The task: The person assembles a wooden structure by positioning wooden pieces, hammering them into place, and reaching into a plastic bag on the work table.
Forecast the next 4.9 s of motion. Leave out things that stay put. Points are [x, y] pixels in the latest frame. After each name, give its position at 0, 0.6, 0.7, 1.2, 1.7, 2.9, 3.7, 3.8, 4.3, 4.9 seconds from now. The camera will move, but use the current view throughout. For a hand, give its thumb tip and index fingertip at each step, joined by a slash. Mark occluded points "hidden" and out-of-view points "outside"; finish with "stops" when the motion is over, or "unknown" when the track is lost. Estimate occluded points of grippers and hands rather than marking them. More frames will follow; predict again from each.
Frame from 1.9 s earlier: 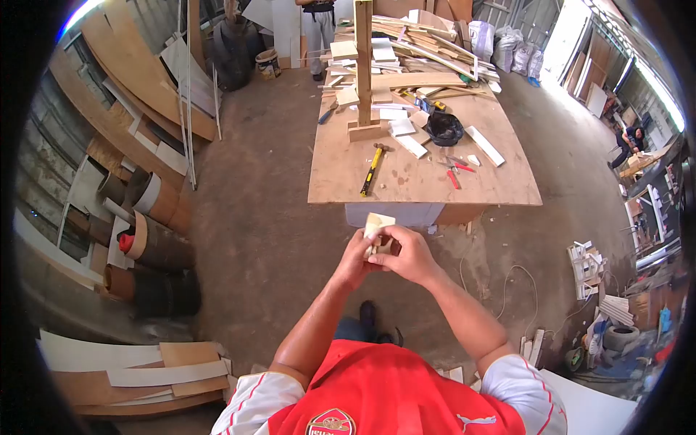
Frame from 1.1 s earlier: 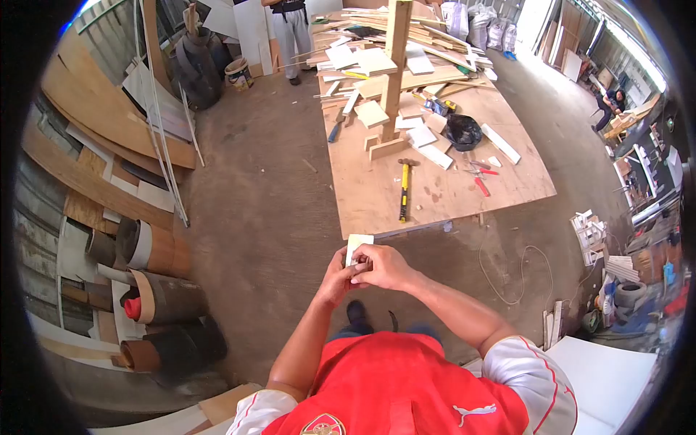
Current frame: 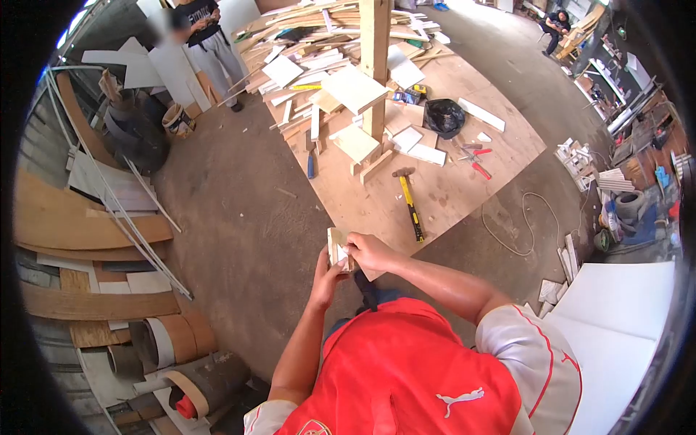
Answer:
small white wooden shelf piece with bracket: [339, 249] [404, 257] [419, 243] [444, 197] [434, 180] stops
wooden post structure with small shelves: [373, 82] [373, 82] [373, 82] [373, 82] [373, 82] [364, 84] [370, 83] [369, 84] [380, 93] [381, 102]
left hand: [340, 258]/[337, 244] [394, 258]/[405, 254] [411, 245]/[415, 238] [432, 202]/[422, 201] [379, 147]/[368, 147] [370, 107]/[352, 102] [344, 73]/[349, 77] [341, 75]/[348, 78] [343, 80]/[356, 83] [346, 90]/[355, 88]
right hand: [344, 248]/[350, 248] [407, 271]/[413, 251] [422, 258]/[426, 238] [455, 199]/[446, 189] [441, 158]/[438, 148] [392, 81]/[386, 75] [377, 52]/[370, 55] [376, 47]/[369, 53] [377, 55]/[375, 59] [364, 66]/[370, 73]

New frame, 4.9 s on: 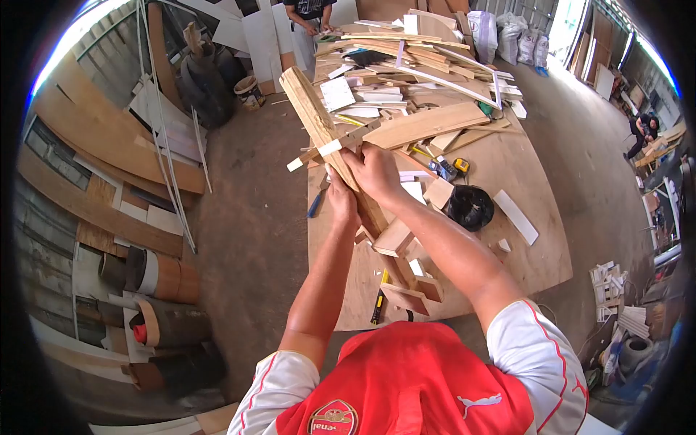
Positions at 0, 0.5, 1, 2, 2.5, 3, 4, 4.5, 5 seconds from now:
wooden post structure with small shelves: [357, 194] [350, 197] [349, 226] [382, 350] [354, 369] [356, 381] [388, 280] [445, 215] [444, 207]
left hand: [328, 168]/[348, 163] [318, 181]/[338, 174] [310, 203]/[333, 198] [351, 356]/[373, 342] [326, 364]/[346, 356] [345, 371]/[354, 368] [398, 298]/[394, 260] [464, 210]/[458, 185] [463, 193]/[458, 176]
right hand: [344, 152]/[355, 158] [335, 161]/[346, 171] [332, 220]/[338, 207] [374, 367]/[384, 351] [333, 380]/[344, 370] [347, 377]/[353, 373] [397, 287]/[402, 280] [470, 198]/[471, 191] [474, 195]/[474, 188]

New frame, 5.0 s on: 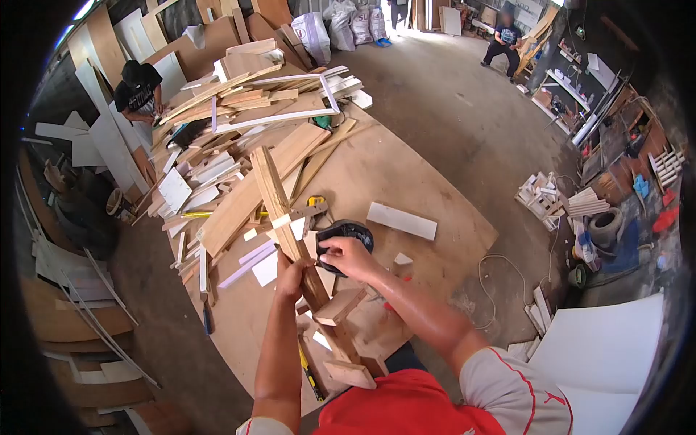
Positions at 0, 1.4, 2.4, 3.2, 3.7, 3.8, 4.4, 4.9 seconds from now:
wooden post structure with small shelves: [308, 274] [319, 263] [324, 266] [321, 269] [319, 269] stops
left hand: [310, 262]/[298, 242] [323, 250]/[313, 241] [329, 252]/[317, 244] [325, 255]/[313, 248] [324, 255]/[311, 249] [324, 255]/[311, 250] [322, 256]/[309, 251] [319, 257]/[307, 252]
right hand: [323, 258]/[322, 247] [346, 239]/[344, 238] [348, 242]/[347, 241] [344, 238]/[343, 238] [347, 239]/[344, 239] [350, 237]/[347, 235] [342, 239]/[341, 237] [343, 234]/[341, 234]

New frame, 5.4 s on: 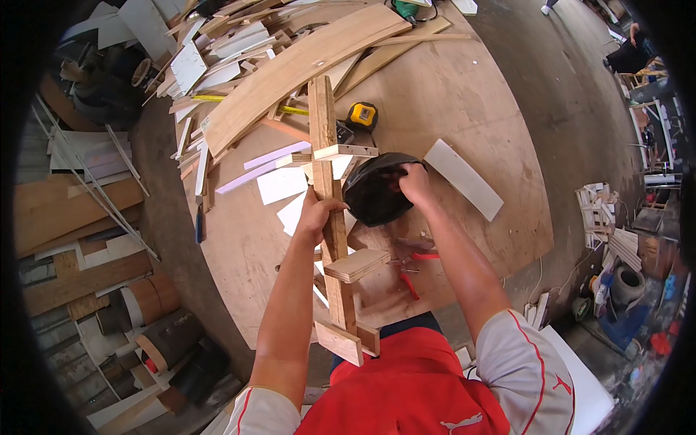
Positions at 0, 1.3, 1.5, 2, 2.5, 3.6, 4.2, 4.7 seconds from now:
wooden post structure with small shelves: [332, 220] [329, 231] [329, 235] [327, 243] [328, 241] [326, 241] [327, 237] [327, 230]
left hand: [343, 205]/[330, 188] [340, 213]/[328, 195] [341, 217]/[327, 200] [339, 226]/[325, 210] [340, 225]/[326, 209] [337, 224]/[326, 209] [337, 221]/[327, 205] [337, 214]/[325, 198]
right hand: [398, 177]/[392, 169] [384, 177]/[383, 179] [388, 178]/[384, 180] [389, 183]/[389, 181] [381, 190]/[383, 188] [389, 185]/[383, 185] [396, 181]/[396, 177] [390, 182]/[388, 176]

